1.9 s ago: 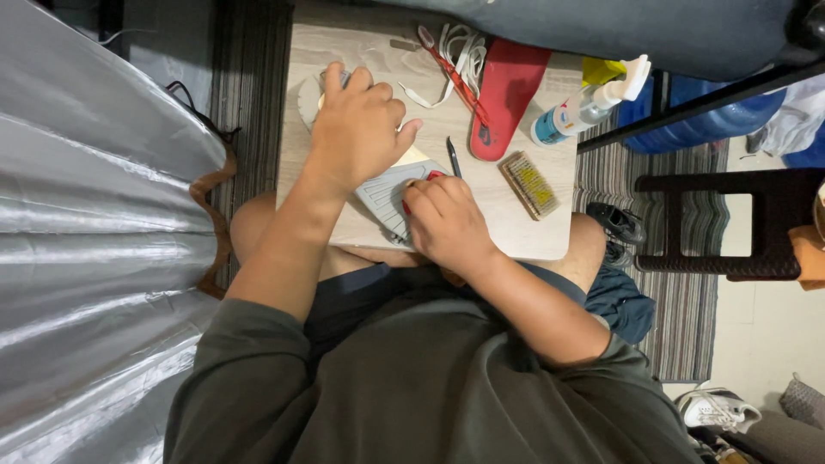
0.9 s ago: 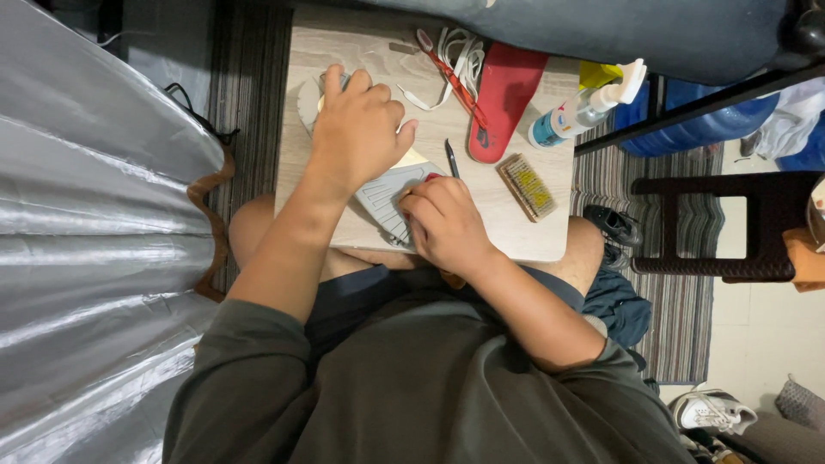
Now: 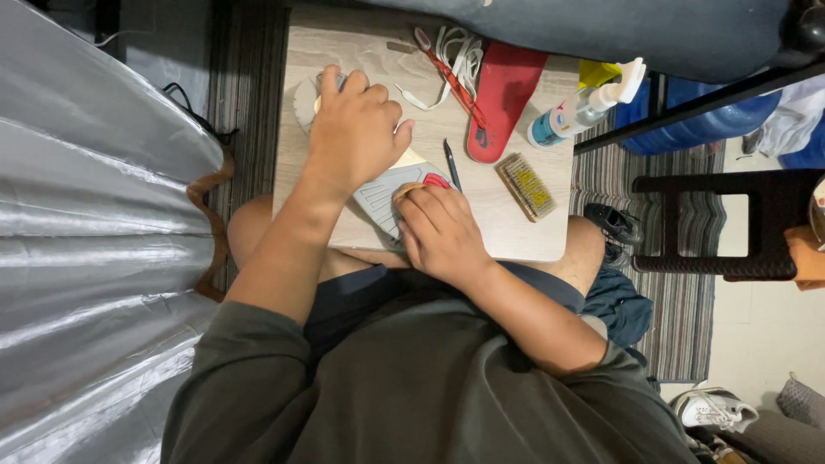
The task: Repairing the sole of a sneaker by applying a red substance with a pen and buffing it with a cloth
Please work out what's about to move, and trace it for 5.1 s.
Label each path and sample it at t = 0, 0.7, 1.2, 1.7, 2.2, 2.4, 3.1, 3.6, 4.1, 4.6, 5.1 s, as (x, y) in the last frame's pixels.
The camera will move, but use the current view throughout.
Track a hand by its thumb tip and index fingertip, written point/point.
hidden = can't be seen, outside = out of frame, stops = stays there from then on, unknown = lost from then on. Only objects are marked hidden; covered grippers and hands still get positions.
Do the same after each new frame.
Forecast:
orange cloth: (415, 200) (414, 204) (410, 203) (409, 201) (446, 263) (445, 263) (412, 197) (401, 204) (413, 192) (411, 195) (404, 200)
right hand: (403, 219)/(398, 203) (393, 213)/(394, 190) (385, 223)/(383, 199) (384, 224)/(386, 199) (400, 211)/(402, 189) (401, 209)/(401, 190) (383, 222)/(390, 196) (370, 231)/(376, 204) (396, 213)/(397, 196) (380, 222)/(389, 196) (371, 231)/(382, 203)

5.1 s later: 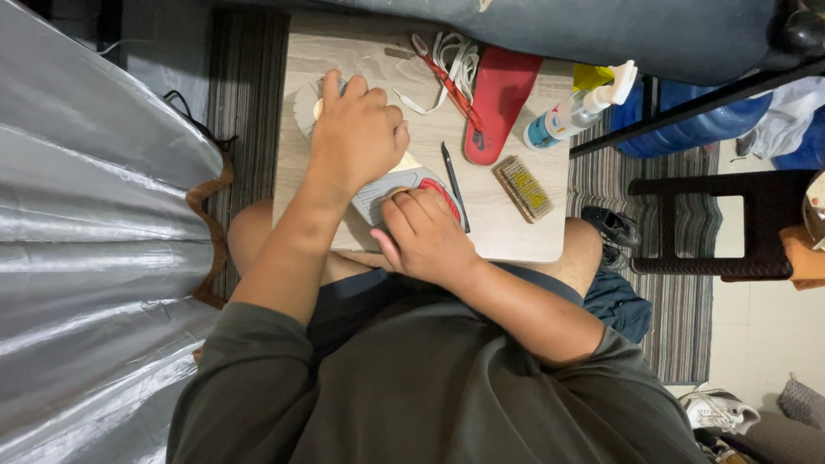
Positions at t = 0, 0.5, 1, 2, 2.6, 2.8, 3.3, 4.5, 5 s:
orange cloth: (404, 201) (446, 272) (446, 266) (453, 263) stops
right hand: (372, 232)/(383, 205) (397, 216)/(398, 201) (415, 208)/(409, 194) (413, 208)/(412, 190) (420, 205)/(414, 185) (445, 183)/(436, 165) (429, 212)/(413, 198) (409, 222)/(403, 199) (407, 215)/(405, 187)

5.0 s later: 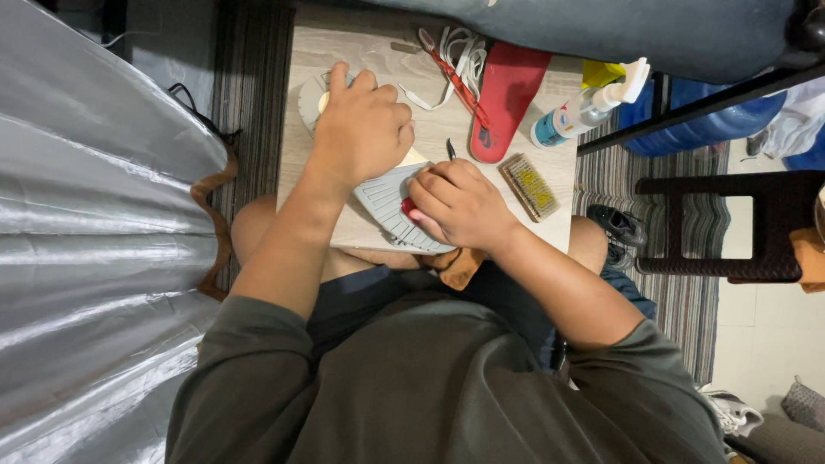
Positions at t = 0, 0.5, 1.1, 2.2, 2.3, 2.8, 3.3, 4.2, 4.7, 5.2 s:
right hand: (411, 212)/(410, 184) (406, 204)/(413, 176) (404, 216)/(405, 180) (403, 189)/(433, 170) (405, 188)/(434, 177) (396, 201)/(440, 160) (394, 197)/(423, 160) (399, 185)/(431, 161) (408, 193)/(441, 180) (449, 205)/(447, 185)

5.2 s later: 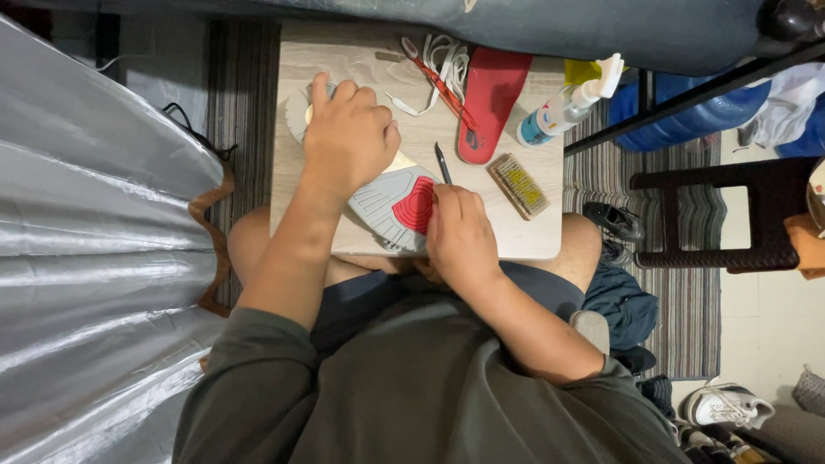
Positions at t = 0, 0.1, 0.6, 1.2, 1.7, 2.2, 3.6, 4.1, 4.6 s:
orange cloth: (433, 268) (435, 269) (466, 256) (470, 254) (456, 277) (503, 228) (422, 200) (409, 197) (414, 199)
left hand: (392, 124)/(382, 125) (396, 121)/(386, 119) (471, 258)/(485, 206) (465, 250)/(460, 236) (472, 239)/(479, 229) (474, 245)/(476, 237) (409, 145)/(392, 145) stops
right hand: (438, 207)/(435, 188) (445, 210)/(439, 189) (489, 234)/(492, 217) (475, 254)/(476, 250) (451, 292)/(455, 299) (488, 245)/(482, 199) (424, 217)/(421, 198) (414, 214)/(409, 188) (415, 218)/(413, 190)

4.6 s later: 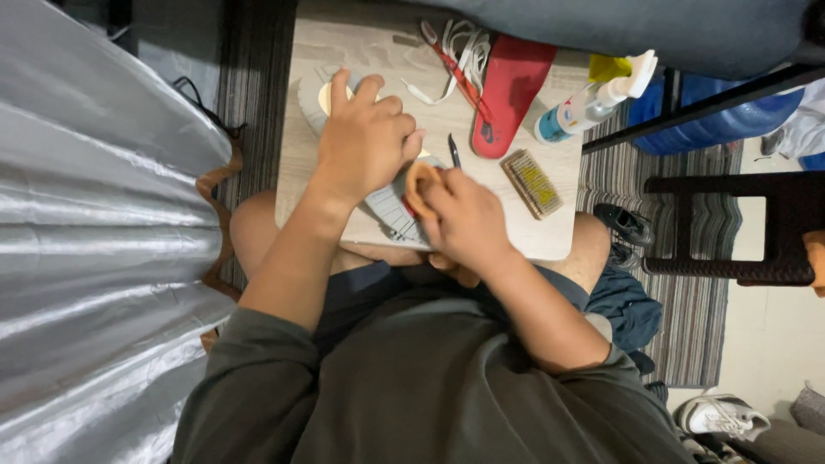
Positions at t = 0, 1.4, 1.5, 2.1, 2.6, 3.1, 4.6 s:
orange cloth: (424, 191) (416, 188) (416, 189) (402, 193) (414, 190) (408, 190) (401, 193)
right hand: (424, 211)/(424, 182) (415, 203)/(419, 188) (416, 201)/(422, 185) (402, 209)/(409, 207) (412, 204)/(421, 194) (406, 206)/(416, 201) (400, 211)/(412, 208)

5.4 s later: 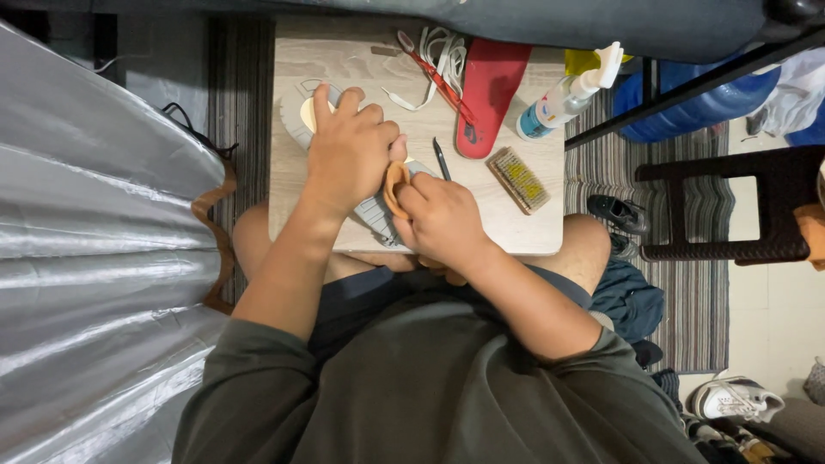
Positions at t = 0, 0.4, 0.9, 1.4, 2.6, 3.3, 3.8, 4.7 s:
orange cloth: (398, 192) (391, 198) (398, 192) (401, 191) (400, 192) (384, 208) (393, 217) (401, 219)
right hand: (397, 209)/(408, 203) (391, 217)/(405, 214) (398, 209)/(407, 202) (401, 205)/(408, 195) (400, 210)/(406, 197) (386, 225)/(397, 216) (393, 228)/(391, 206) (388, 244)/(400, 238)

